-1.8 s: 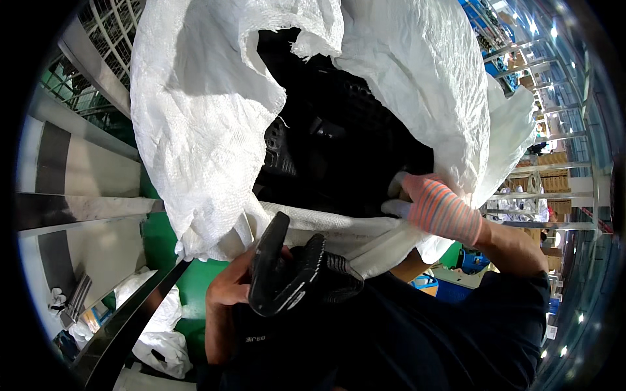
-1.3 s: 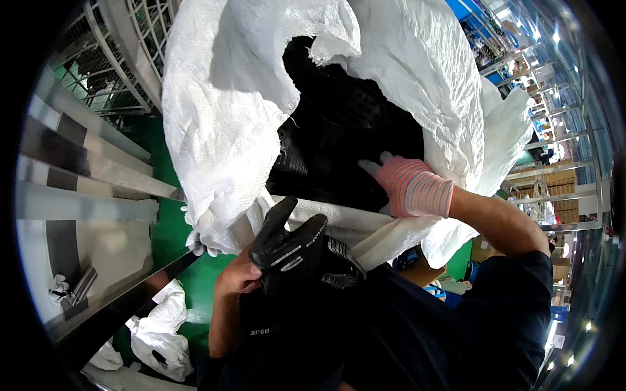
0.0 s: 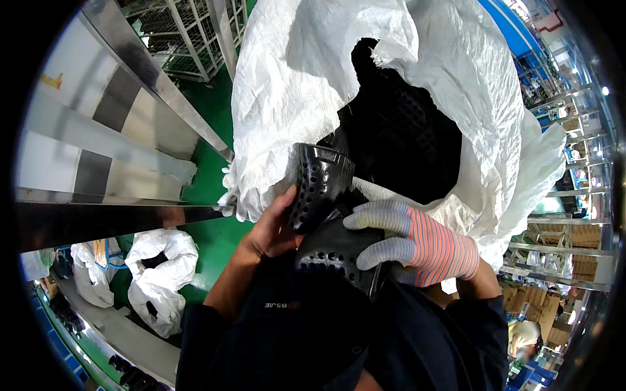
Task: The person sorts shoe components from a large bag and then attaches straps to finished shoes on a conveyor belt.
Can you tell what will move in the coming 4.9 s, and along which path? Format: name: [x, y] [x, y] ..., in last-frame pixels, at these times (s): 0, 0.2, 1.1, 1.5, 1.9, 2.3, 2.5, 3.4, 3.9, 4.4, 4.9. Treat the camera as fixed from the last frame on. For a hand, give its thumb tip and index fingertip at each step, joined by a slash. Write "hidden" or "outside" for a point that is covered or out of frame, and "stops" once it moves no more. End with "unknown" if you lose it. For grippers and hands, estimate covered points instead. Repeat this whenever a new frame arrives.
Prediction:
stack of black perforated shoe inserts: [319, 186] [327, 183] [321, 200] [338, 160] [346, 170] [365, 164] [347, 183] [303, 219] [320, 262] [312, 265] [312, 266]
stack of black perforated shoe inserts: [339, 258] [339, 261] [446, 158] [419, 159] [443, 146] [417, 158] [407, 163] [366, 182] [348, 209] [349, 228] [348, 229]
left hand: [292, 198]/[321, 186] [298, 185]/[327, 184] [297, 225]/[329, 159] [312, 154]/[345, 145] [326, 155]/[349, 159] [311, 145]/[345, 155] [297, 164]/[327, 166] [280, 240]/[302, 196] [302, 272]/[329, 180] [287, 268]/[340, 206] [285, 268]/[339, 207]
right hand: [391, 269]/[361, 264] [370, 271]/[343, 261] [450, 184]/[430, 151] [427, 177]/[419, 159] [443, 185]/[452, 142] [405, 180]/[372, 128] [386, 184]/[353, 140] [378, 216]/[393, 178] [384, 235]/[383, 187] [408, 198]/[400, 189] [467, 245]/[468, 243]

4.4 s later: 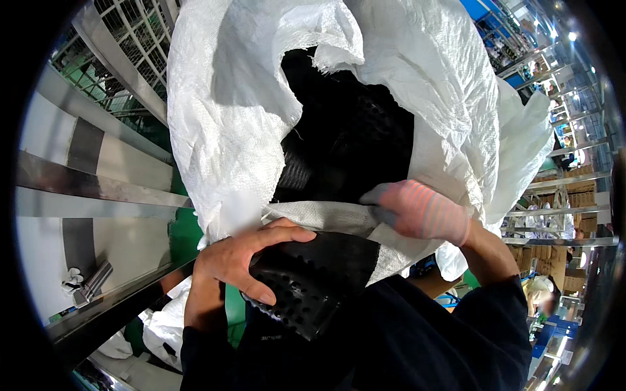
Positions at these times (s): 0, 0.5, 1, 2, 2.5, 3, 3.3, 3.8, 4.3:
stack of black perforated shoe inserts: [293, 303] [292, 306] [297, 296] [304, 298] [302, 288] [297, 278] [296, 280] [282, 276] [283, 280]
stack of black perforated shoe inserts: [323, 258] [322, 261] [328, 255] [336, 254] [332, 243] [324, 226] [323, 239] [324, 239] hidden
stack of black perforated shoe inserts: hidden hidden hidden hidden [407, 189] [408, 160] [360, 211] [387, 218] [365, 234]
left hand: [270, 310]/[310, 237] [267, 313]/[308, 238] [275, 308]/[322, 233] [290, 305]/[321, 227] [290, 292]/[314, 214] [283, 267]/[302, 202] [266, 265]/[309, 217] [239, 255]/[290, 231] [232, 255]/[288, 245]
right hand: [383, 208]/[374, 199] [457, 241]/[458, 239] [433, 170]/[421, 135] [430, 157]/[415, 133] [422, 183]/[420, 146] [413, 174]/[411, 120] [378, 235]/[361, 185] [413, 251]/[404, 186] [387, 258]/[386, 198]

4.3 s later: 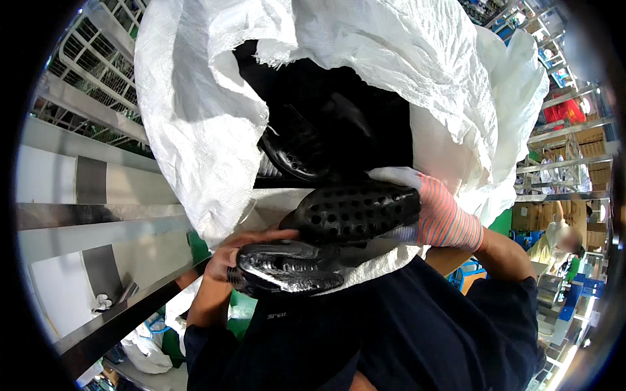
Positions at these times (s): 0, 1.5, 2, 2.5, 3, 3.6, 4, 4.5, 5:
stack of black perforated shoe inserts: [286, 269] [273, 263] [287, 284] [295, 268] [293, 265] [289, 261] [301, 258] [307, 241] [300, 251]
stack of black perforated shoe inserts: hidden [325, 207] [305, 219] [300, 212] [296, 205] [300, 196] [312, 197] [324, 181] [325, 192]
stack of black perforated shoe inserts: [358, 211] [352, 148] [346, 157] [327, 194] [349, 139] [354, 118] [345, 126] [380, 133] [374, 125]
left hand: [231, 253]/[288, 234] [248, 241]/[284, 216] [242, 295]/[277, 218] [273, 279]/[274, 191] [276, 277]/[277, 185] [278, 267]/[269, 179] [294, 264]/[284, 174] [301, 242]/[292, 151] [298, 258]/[297, 164]
right hand: [387, 233]/[373, 171] [396, 183]/[364, 143] [381, 192]/[366, 115] [364, 215]/[352, 156] [369, 189]/[378, 107] [374, 153]/[382, 91] [369, 162]/[369, 97] [397, 166]/[407, 114] [390, 162]/[404, 104]

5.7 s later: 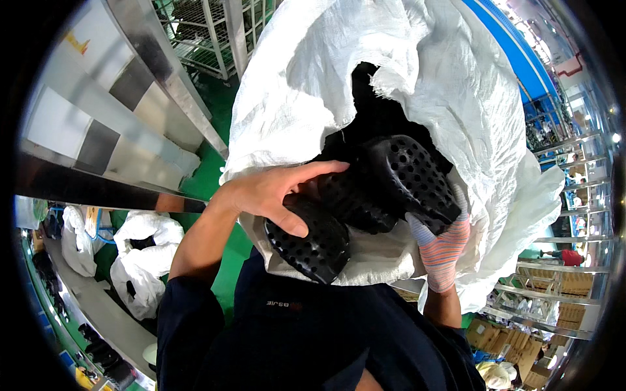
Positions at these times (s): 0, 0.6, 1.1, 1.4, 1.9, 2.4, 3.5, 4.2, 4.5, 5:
stack of black perforated shoe inserts: [308, 240] [316, 237] [313, 237] [305, 243] [283, 237] [288, 236] [284, 231] stops
stack of black perforated shoe inserts: [357, 202] [356, 199] [360, 199] [354, 203] [331, 199] [336, 195] [315, 184] [316, 188] [317, 185] [316, 182]
stack of black perforated shoe inserts: [411, 182] [422, 191] [464, 186] [459, 189] [474, 144] [442, 134] [453, 145] stops
stack of black perforated shoe inserts: hidden hidden hidden hidden hidden hidden hidden [352, 149] [342, 147] [388, 128]
left hand: [307, 240]/[340, 168] [320, 230]/[342, 157] [313, 237]/[345, 167] [300, 241]/[332, 173] [278, 232]/[310, 169] [282, 226]/[310, 169] [281, 222]/[295, 155] [281, 220]/[299, 158] [283, 218]/[302, 159] [284, 214]/[301, 156]
right hand: [411, 216]/[447, 181] [411, 229]/[456, 192] [452, 214]/[486, 194] [446, 226]/[475, 197] [477, 178]/[503, 145] [430, 217]/[439, 162] [388, 65]/[367, 60] [352, 121]/[354, 90] [340, 127]/[338, 103] [379, 80]/[364, 69]

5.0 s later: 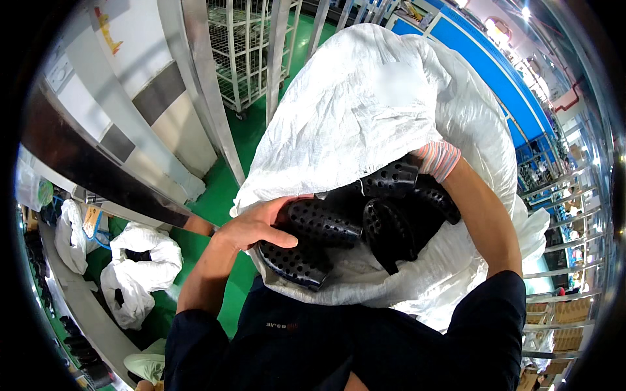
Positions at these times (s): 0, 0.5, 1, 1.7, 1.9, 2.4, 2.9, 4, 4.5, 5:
stack of black perforated shoe inserts: [293, 260] [299, 265] [303, 262] [272, 340] [269, 357] [191, 371] [144, 371] [79, 336] [60, 314] [41, 280]
stack of black perforated shoe inserts: [324, 223] [328, 225] [328, 224] [301, 291] [290, 313] [187, 341] [128, 342] [70, 317] [55, 299] [40, 270]
stack of black perforated shoe inserts: [389, 180] [354, 199] [348, 193] [342, 273] [340, 350] [257, 374] [128, 299] [53, 297] [47, 277] [55, 284]
left hand: [295, 248]/[312, 199] [300, 248]/[315, 198] [306, 241]/[321, 202] [264, 324]/[269, 252] [259, 346]/[261, 277] [175, 365]/[170, 313] [132, 366]/[121, 334] [75, 334]/[70, 315] [58, 312]/[57, 301] [40, 280]/[43, 278]
right hand: [385, 138]/[372, 126] [361, 177]/[346, 174] [363, 163]/[342, 175] [392, 220]/[336, 175] [420, 290]/[364, 203] [310, 325]/[281, 277] [136, 266]/[137, 266] [49, 286]/[57, 295] [43, 271]/[46, 277] [50, 284]/[53, 283]

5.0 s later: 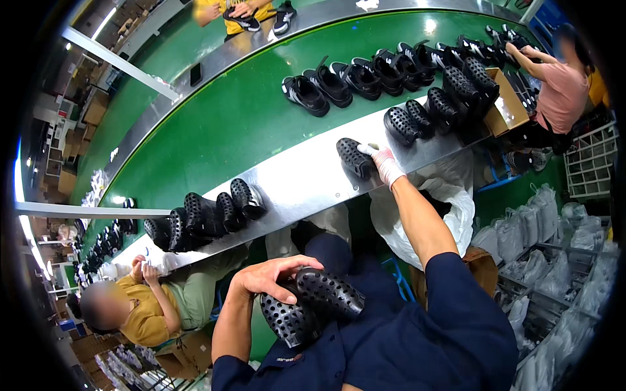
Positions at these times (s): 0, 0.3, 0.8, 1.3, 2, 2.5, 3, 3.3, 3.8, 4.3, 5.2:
stack of black perforated shoe inserts: [290, 316] [309, 298] [282, 244] [276, 210] [292, 179] [320, 166] stops
stack of black perforated shoe inserts: [330, 292] [346, 272] [325, 229] [323, 206] [339, 176] [354, 160] [365, 159] [361, 156] [318, 129] [232, 200] [244, 191]
stack of black perforated shoe inserts: [355, 158] [360, 157] [357, 157] [396, 130] [430, 130] [418, 112] stops
left hand: [292, 307]/[319, 270] [309, 286]/[333, 246] [285, 231]/[313, 199] [281, 199]/[313, 176] [296, 166]/[330, 150] [321, 154]/[341, 139] [330, 157]/[333, 156] [320, 149]/[318, 146] [312, 140]/[284, 142] [241, 206]/[214, 206] [298, 182]/[277, 177]
right hand: [358, 146]/[363, 144] [378, 147]/[385, 145] [359, 175]/[377, 154] [390, 154]/[414, 137] [428, 153]/[448, 141] [357, 166]/[365, 147] [363, 166]/[373, 148] [360, 164]/[370, 145] [324, 147]/[327, 112] [219, 196]/[219, 188] [346, 171]/[338, 134]

